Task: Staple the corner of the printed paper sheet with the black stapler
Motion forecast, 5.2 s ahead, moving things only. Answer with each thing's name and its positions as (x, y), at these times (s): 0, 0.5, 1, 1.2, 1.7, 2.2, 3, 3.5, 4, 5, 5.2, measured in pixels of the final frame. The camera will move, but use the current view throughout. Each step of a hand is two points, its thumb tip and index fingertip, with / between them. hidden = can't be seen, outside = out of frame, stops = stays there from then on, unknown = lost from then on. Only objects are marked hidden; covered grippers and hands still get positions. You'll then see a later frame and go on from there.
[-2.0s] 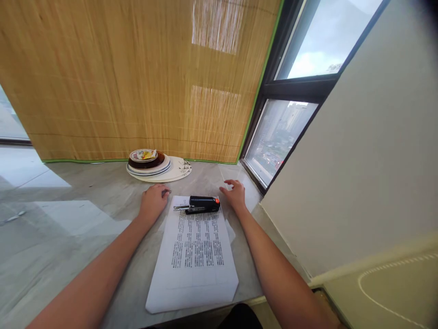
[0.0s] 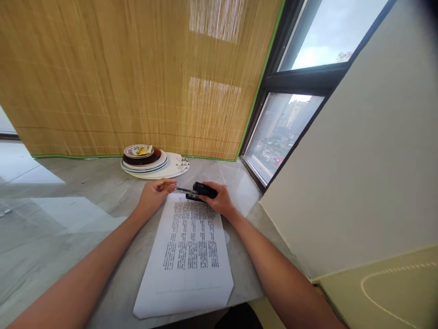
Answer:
black stapler: (203, 192) (199, 195) (199, 195) (200, 194) (200, 194) (199, 194) (199, 196) (199, 197) (200, 195) (206, 186) (221, 181)
strip of staples: (171, 186) (177, 193) (178, 193) (178, 193) (178, 194) hidden hidden hidden hidden hidden hidden
left hand: (177, 186)/(176, 184) (184, 196)/(183, 193) (185, 197)/(183, 193) (184, 196)/(183, 191) (185, 196)/(184, 193) (181, 191)/(181, 189) (186, 197)/(185, 197) (186, 198)/(186, 198) (185, 201)/(184, 199) (190, 198)/(188, 188) (198, 219)/(202, 204)
right hand: (199, 197)/(199, 185) (197, 200)/(194, 188) (197, 199)/(195, 188) (198, 199)/(196, 187) (197, 199)/(196, 187) (197, 199)/(195, 188) (197, 201)/(194, 190) (197, 202)/(194, 191) (198, 202)/(195, 191) (204, 190)/(205, 180) (217, 181)/(220, 175)

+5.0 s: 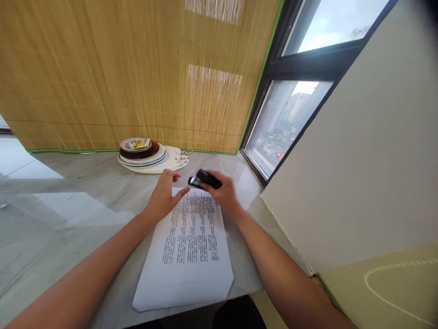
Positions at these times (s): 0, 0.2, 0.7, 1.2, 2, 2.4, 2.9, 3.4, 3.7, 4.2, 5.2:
black stapler: (206, 180) (220, 174) (220, 180) (220, 193) (219, 200) (215, 202) (213, 204) (218, 204) (221, 204) (223, 198) (217, 229)
printed paper sheet: (188, 246) (188, 246) (186, 240) (176, 246) (180, 252) stops
left hand: (189, 191)/(187, 181) (197, 213)/(202, 197) (193, 207)/(196, 193) (188, 213)/(208, 210) (195, 219)/(214, 210) (199, 222)/(214, 214) (198, 223)/(213, 216) (199, 223)/(212, 218) (199, 224)/(207, 223) (198, 224)/(214, 215) (158, 179)/(167, 181)
right hand: (204, 184)/(205, 174) (217, 175)/(220, 168) (219, 181)/(220, 173) (225, 198)/(215, 190) (215, 206)/(208, 200) (204, 193)/(207, 200) (204, 197)/(208, 204) (202, 200)/(206, 204) (200, 202)/(205, 203) (220, 205)/(224, 200) (219, 206)/(218, 208)

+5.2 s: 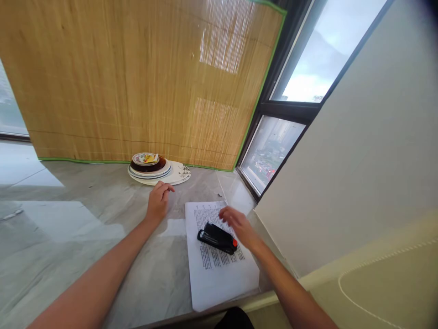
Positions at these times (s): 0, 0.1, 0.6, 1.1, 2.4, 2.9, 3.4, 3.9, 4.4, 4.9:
black stapler: (218, 239) (218, 239) (218, 239) (218, 239) (197, 221) (193, 221) (197, 196) (199, 208) (192, 219) (192, 219)
printed paper sheet: (218, 252) (218, 252) (166, 253) (187, 251) (198, 246) stops
left hand: (167, 190)/(175, 192) (166, 190)/(173, 192) (154, 187)/(160, 190) (164, 192)/(171, 192) (180, 201)/(183, 199) (176, 196)/(180, 195) (176, 187)/(186, 192) (177, 191)/(181, 185) (188, 199)/(187, 185) (187, 197)/(186, 187)
right hand: (221, 217)/(220, 219) (222, 205)/(220, 207) (164, 206)/(165, 196) (187, 212)/(179, 205) (208, 222)/(195, 217) (197, 230)/(189, 216) (206, 203)/(191, 198) (202, 215)/(197, 206) (191, 211)/(183, 205) (191, 210)/(183, 204)

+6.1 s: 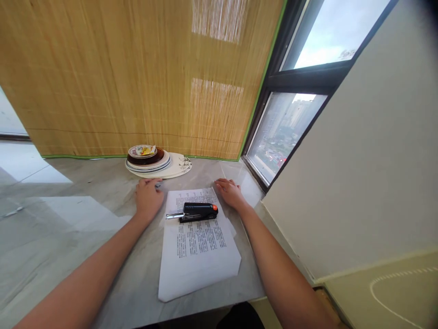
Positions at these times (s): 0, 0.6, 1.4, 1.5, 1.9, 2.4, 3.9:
black stapler: (199, 212) (194, 212) (199, 192) (199, 193) (198, 192) (203, 191) (224, 192)
strip of staples: (158, 186) (161, 186) (181, 188) (180, 189) (182, 189) hidden hidden
left hand: (155, 190)/(160, 182) (160, 187)/(164, 186) (185, 190)/(187, 188) (186, 191)/(188, 190) (186, 191)/(187, 190) (187, 192)/(186, 192) (203, 230)/(213, 214)
right hand: (216, 185)/(213, 184) (191, 220)/(186, 205) (199, 195)/(197, 187) (198, 196)/(196, 187) (199, 196)/(196, 187) (203, 196)/(201, 186) (222, 194)/(221, 185)

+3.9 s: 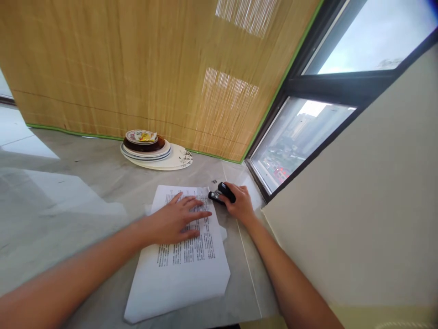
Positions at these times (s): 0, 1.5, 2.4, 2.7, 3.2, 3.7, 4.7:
black stapler: (224, 193) (217, 211) (213, 210) (212, 209) (231, 204) (222, 192) (206, 230)
left hand: (198, 232)/(211, 215) (201, 241)/(215, 224) (201, 242)/(216, 221) (201, 242)/(215, 222) (199, 240)/(215, 216) (177, 178)/(180, 184) (168, 173)/(171, 184)
right hand: (221, 194)/(222, 184) (211, 205)/(215, 212) (210, 207)/(213, 211) (207, 210)/(209, 207) (227, 210)/(229, 204) (215, 201)/(224, 201) (198, 198)/(205, 185)

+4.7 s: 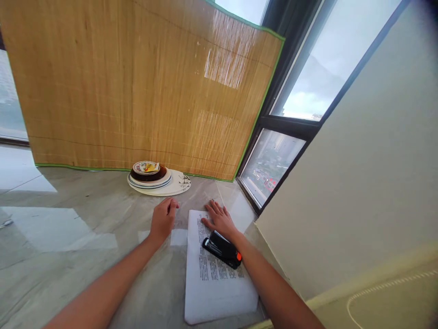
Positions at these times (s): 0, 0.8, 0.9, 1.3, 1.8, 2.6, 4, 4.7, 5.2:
black stapler: (222, 249) (222, 249) (222, 249) (222, 249) (222, 249) (213, 233) (207, 219) (206, 220) (200, 211)
printed paper sheet: (216, 266) (209, 248) (201, 248) (159, 272) (202, 270) (207, 266) stops
left hand: (176, 200)/(178, 209) (173, 200)/(176, 209) (174, 201)/(177, 209) (164, 196)/(167, 203) (185, 215)/(184, 220) (186, 218)/(190, 219) (181, 215)/(187, 216) (174, 203)/(177, 200) (175, 197)/(184, 200)
right hand: (201, 220)/(205, 206) (200, 210)/(206, 199) (194, 210)/(198, 199) (159, 222)/(148, 212) (191, 222)/(189, 211) (204, 234)/(198, 222) (213, 216)/(208, 215) (204, 226)/(198, 214) (207, 212)/(193, 208)

